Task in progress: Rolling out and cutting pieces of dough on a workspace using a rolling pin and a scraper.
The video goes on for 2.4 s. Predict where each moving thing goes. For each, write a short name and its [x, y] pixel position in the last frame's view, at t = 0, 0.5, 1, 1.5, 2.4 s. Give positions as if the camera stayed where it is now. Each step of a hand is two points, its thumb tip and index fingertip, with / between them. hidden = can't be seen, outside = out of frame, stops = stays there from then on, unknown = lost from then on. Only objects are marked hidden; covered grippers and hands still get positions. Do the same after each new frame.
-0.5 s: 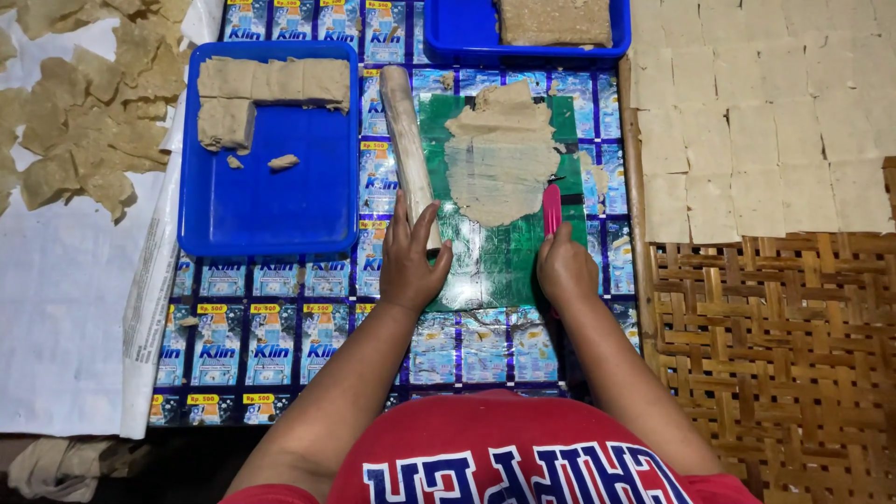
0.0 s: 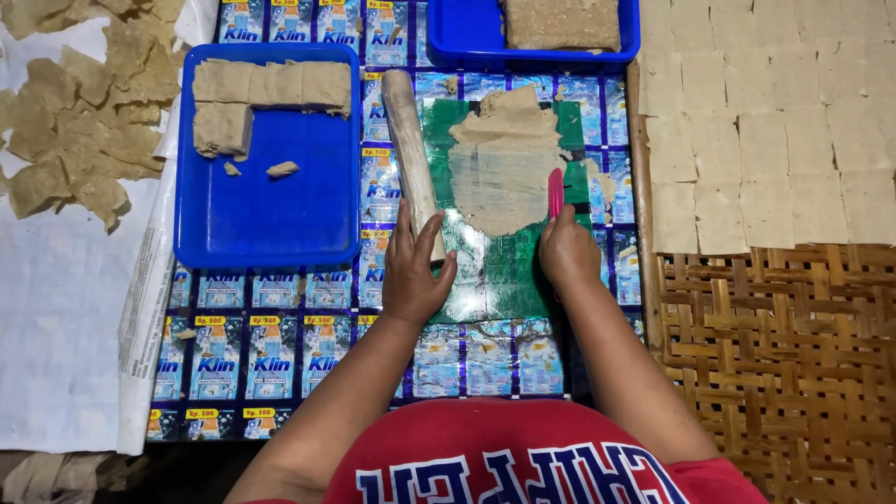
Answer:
pink plastic knife scraper: [556, 202] [558, 172] [490, 236] [485, 222] [589, 160]
right hand: [551, 219]/[562, 222] [562, 191]/[572, 191] [491, 257]/[504, 254] [484, 242]/[495, 241] [605, 178]/[605, 169]

